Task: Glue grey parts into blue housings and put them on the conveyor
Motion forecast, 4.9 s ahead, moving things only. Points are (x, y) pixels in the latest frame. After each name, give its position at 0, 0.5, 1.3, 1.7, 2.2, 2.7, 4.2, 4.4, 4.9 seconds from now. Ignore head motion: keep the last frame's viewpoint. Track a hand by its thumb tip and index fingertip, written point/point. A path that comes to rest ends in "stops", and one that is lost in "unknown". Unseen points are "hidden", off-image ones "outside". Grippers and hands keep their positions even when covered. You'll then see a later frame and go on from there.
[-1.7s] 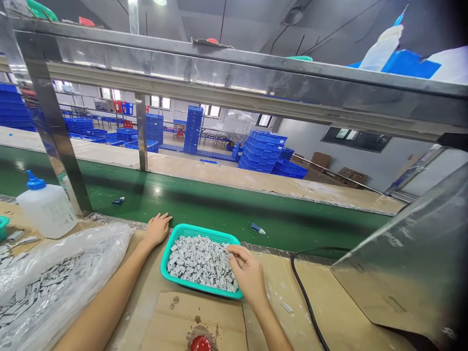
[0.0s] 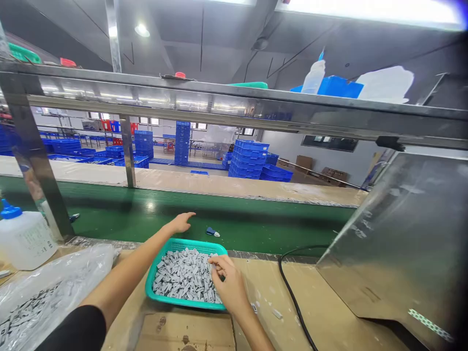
blue housing with white tip: (213, 232) (187, 220) outside outside outside outside outside (31, 317) (131, 227)
small grey part: (211, 260) (211, 260) outside outside outside outside (94, 308) hidden hidden
left hand: (195, 224)/(196, 219) (194, 224)/(195, 221) outside/(139, 324) outside/(141, 337) outside outside (102, 318)/(99, 299) (98, 302)/(103, 287) (147, 225)/(146, 224)
right hand: (215, 266)/(207, 262) (215, 267)/(208, 261) outside outside outside outside (202, 279)/(194, 262) (202, 280)/(192, 271) (208, 267)/(202, 265)

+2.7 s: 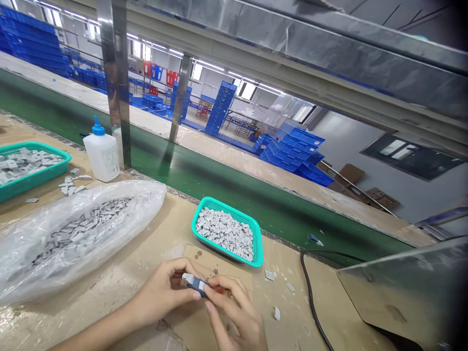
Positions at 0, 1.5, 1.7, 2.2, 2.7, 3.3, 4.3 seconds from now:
blue housing with white tip: (195, 284) (171, 228) (186, 220) (214, 178) (219, 179) stops
blue housing with white tip: (315, 240) (315, 240) (315, 240) (315, 240) (315, 240) (319, 218) (201, 253)
small grey part: (202, 286) (168, 229) hidden hidden hidden hidden hidden
left hand: (201, 296)/(198, 286) (175, 238)/(170, 224) (169, 226)/(168, 217) (196, 181)/(194, 180) (245, 200)/(245, 198) (278, 214)/(276, 210) (203, 257)/(203, 246)
right hand: (215, 300)/(203, 289) (244, 242)/(238, 227) (240, 242)/(231, 233) (253, 236)/(245, 231) (260, 235)/(254, 229) (261, 239)/(251, 230) (241, 298)/(234, 291)

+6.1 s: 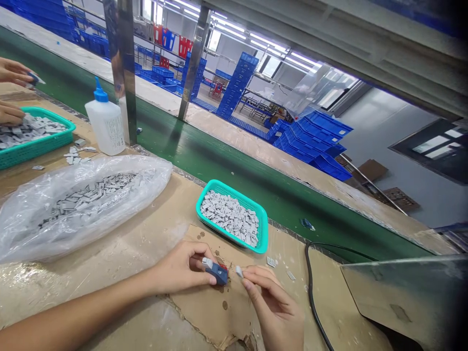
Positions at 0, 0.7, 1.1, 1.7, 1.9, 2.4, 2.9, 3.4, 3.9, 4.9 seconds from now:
blue housing with white tip: (216, 272) (219, 255) (220, 254) (222, 254) (221, 247) (229, 249) (230, 252) (232, 258) (228, 252) (223, 256)
small grey part: (239, 271) (278, 297) stops
small grey part: hidden hidden hidden (247, 221) (262, 221) (242, 299) (240, 308) (243, 310) (222, 274) (233, 271)
left hand: (216, 280)/(213, 270) (213, 262)/(208, 258) (211, 260)/(208, 255) (211, 257)/(207, 251) (210, 251)/(209, 246) (214, 249)/(214, 247) (214, 253)/(213, 249) (218, 263)/(220, 261) (221, 257)/(221, 247) (215, 267)/(214, 259)
right hand: (249, 281)/(246, 278) (316, 308)/(319, 295) (255, 234)/(246, 223) (249, 225)/(243, 219) (261, 222)/(259, 221) (245, 297)/(244, 297) (249, 308)/(244, 311) (248, 320)/(240, 316) (229, 290)/(221, 282) (239, 279)/(233, 276)

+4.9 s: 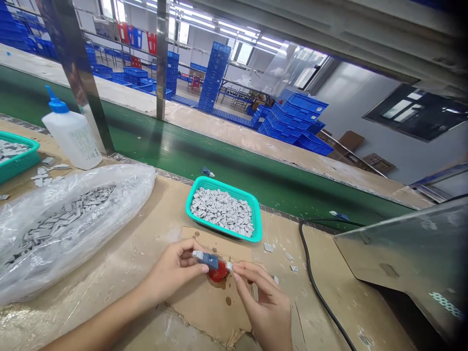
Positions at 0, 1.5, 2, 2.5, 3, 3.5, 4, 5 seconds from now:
blue housing with white tip: (207, 259) (202, 261) (166, 200) (148, 166) (133, 137) (133, 137) (133, 137) hidden
blue housing with white tip: (208, 173) (208, 173) (208, 173) (208, 173) (177, 134) (210, 255) (200, 270) (199, 262)
small grey part: (229, 266) (213, 261) hidden hidden hidden hidden hidden hidden
small grey part: hidden hidden hidden hidden (240, 215) (235, 264) (231, 267) (225, 273)
left hand: (210, 267)/(208, 259) (216, 271)/(207, 266) (175, 194)/(178, 195) (162, 147)/(161, 141) (180, 143)/(179, 143) (237, 266)/(229, 262) (225, 272)/(211, 277) (209, 265)/(210, 250)
right hand: (236, 274)/(230, 272) (220, 271)/(213, 264) unknown

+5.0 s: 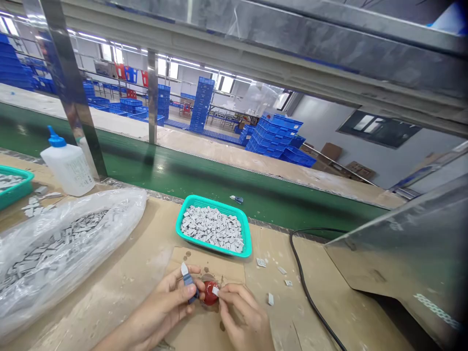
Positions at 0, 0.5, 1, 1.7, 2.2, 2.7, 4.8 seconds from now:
blue housing with white tip: (188, 281) (193, 278) (192, 280) (195, 291) (190, 270) (173, 192) (118, 166)
small grey part: (216, 291) (218, 286) (218, 285) (204, 292) (191, 274) hidden hidden
left hand: (198, 282)/(199, 267) (193, 276)/(198, 262) (197, 283)/(196, 269) (203, 302)/(195, 287) (190, 266)/(195, 260) (175, 194)/(177, 186) unknown
right hand: (227, 295)/(217, 297) (229, 293)/(221, 294) (227, 293)/(219, 292) (217, 299)/(206, 295) (216, 283)/(206, 264) (234, 230)/(221, 227) unknown

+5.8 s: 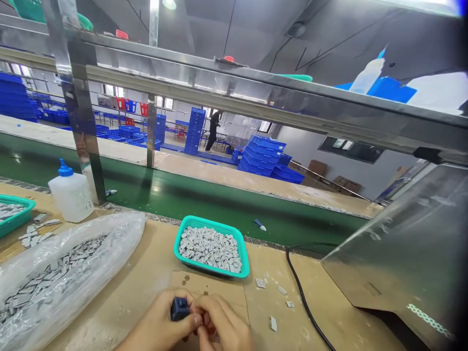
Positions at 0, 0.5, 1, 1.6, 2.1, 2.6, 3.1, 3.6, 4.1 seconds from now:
blue housing with white tip: (180, 308) (172, 310) (171, 302) (179, 287) (174, 290) (183, 314) (180, 313) (175, 290) (165, 196)
small grey part: hidden hidden (217, 304) (214, 314) (217, 309) (199, 311) (188, 313) (182, 293) hidden
left hand: (205, 315)/(194, 319) (199, 314)/(189, 325) (189, 312)/(192, 295) (185, 292)/(185, 284) (177, 296)/(184, 291) (192, 326)/(194, 317) (190, 327)/(193, 320) (186, 300)/(188, 292) (166, 198)/(169, 199)

